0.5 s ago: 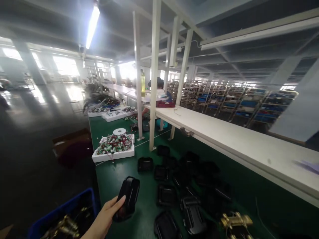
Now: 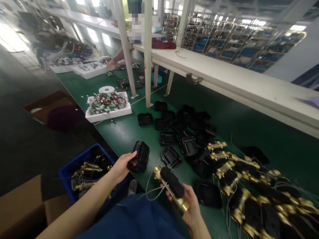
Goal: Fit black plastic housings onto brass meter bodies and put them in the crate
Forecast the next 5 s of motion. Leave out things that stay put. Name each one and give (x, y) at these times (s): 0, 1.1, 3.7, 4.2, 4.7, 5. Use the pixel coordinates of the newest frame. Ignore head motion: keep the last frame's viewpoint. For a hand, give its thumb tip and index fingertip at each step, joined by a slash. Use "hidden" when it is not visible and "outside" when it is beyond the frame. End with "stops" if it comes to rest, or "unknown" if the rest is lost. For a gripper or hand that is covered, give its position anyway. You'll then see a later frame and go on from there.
black plastic housing: (139, 157) (138, 163) hidden hidden hidden hidden
brass meter body with wires: (171, 187) (156, 165) hidden hidden hidden hidden
brass meter body with wires: hidden hidden hidden hidden (236, 187) (229, 183)
left hand: (138, 152)/(139, 157) (135, 164)/(134, 171) unknown
right hand: (181, 184)/(171, 185) (158, 149)/(157, 155) unknown

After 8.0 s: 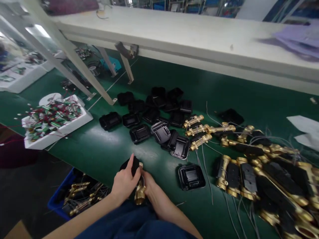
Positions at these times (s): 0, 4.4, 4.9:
black plastic housing: (161, 133) (149, 128) (117, 159)
left hand: (141, 169)/(134, 155) (148, 138)/(143, 129) (114, 169)/(114, 160)

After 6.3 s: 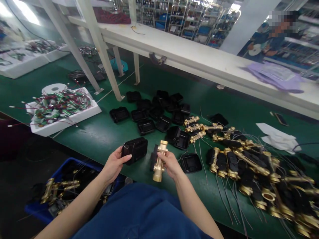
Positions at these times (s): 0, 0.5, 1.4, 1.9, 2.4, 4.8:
black plastic housing: (135, 150) (134, 155) (136, 155) (135, 159) (141, 156) hidden
brass meter body with wires: (159, 161) (158, 177) (153, 158) (146, 164) (142, 172) hidden
left hand: (133, 155)/(131, 145) (134, 158)/(133, 150) (137, 168)/(134, 161) (136, 169)/(132, 166) (141, 149)/(138, 155) unknown
right hand: (157, 152)/(158, 154) (157, 170)/(160, 164) (155, 147)/(154, 156) (148, 153)/(147, 160) (143, 158)/(141, 164) (246, 169)/(241, 164)

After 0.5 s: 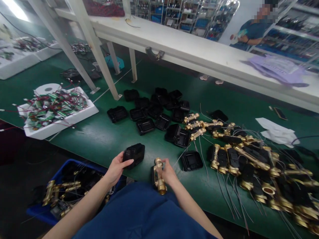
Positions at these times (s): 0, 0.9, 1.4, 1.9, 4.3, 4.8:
black plastic housing: (134, 155) (136, 156) (135, 160) (141, 156) hidden hidden
brass meter body with wires: (159, 176) (153, 158) (147, 164) (143, 172) hidden hidden
left hand: (134, 159)/(132, 150) (138, 169)/(134, 162) (137, 170)/(133, 167) (141, 149)/(138, 155) unknown
right hand: (158, 169)/(160, 163) (155, 147)/(154, 155) (148, 152)/(148, 160) (143, 157)/(141, 164) (248, 165)/(242, 161) (256, 155)/(256, 152)

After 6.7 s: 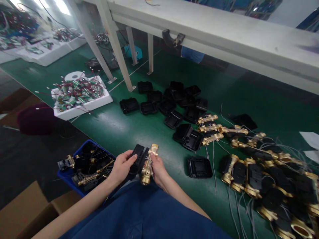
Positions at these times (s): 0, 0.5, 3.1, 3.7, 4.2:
brass meter body with wires: (149, 164) (149, 172) hidden hidden hidden
black plastic housing: (181, 133) (181, 133) (181, 133) (178, 136) (165, 157)
brass meter body with wires: (254, 179) hidden (261, 183) (250, 171) (196, 163)
left hand: (137, 154)/(138, 156) (145, 153)/(145, 153) (175, 145)/(175, 132) (186, 134)/(182, 135) (170, 163)/(170, 155)
right hand: (151, 151)/(148, 156) (147, 154)/(142, 160) (257, 179)/(268, 179) (278, 169)/(245, 157) (210, 155)/(201, 150)

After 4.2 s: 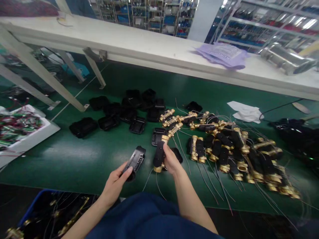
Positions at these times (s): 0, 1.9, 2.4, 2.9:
black plastic housing: (134, 163) (111, 176) (117, 180) (104, 202)
brass meter body with wires: (160, 155) (122, 191) (125, 195) (115, 204)
left hand: (132, 167)/(134, 158) (113, 174)/(113, 180) (116, 176)/(117, 183) (92, 210)/(98, 204)
right hand: (164, 143)/(161, 142) (119, 174)/(115, 180) (121, 178)/(117, 184) (113, 193)/(111, 208)

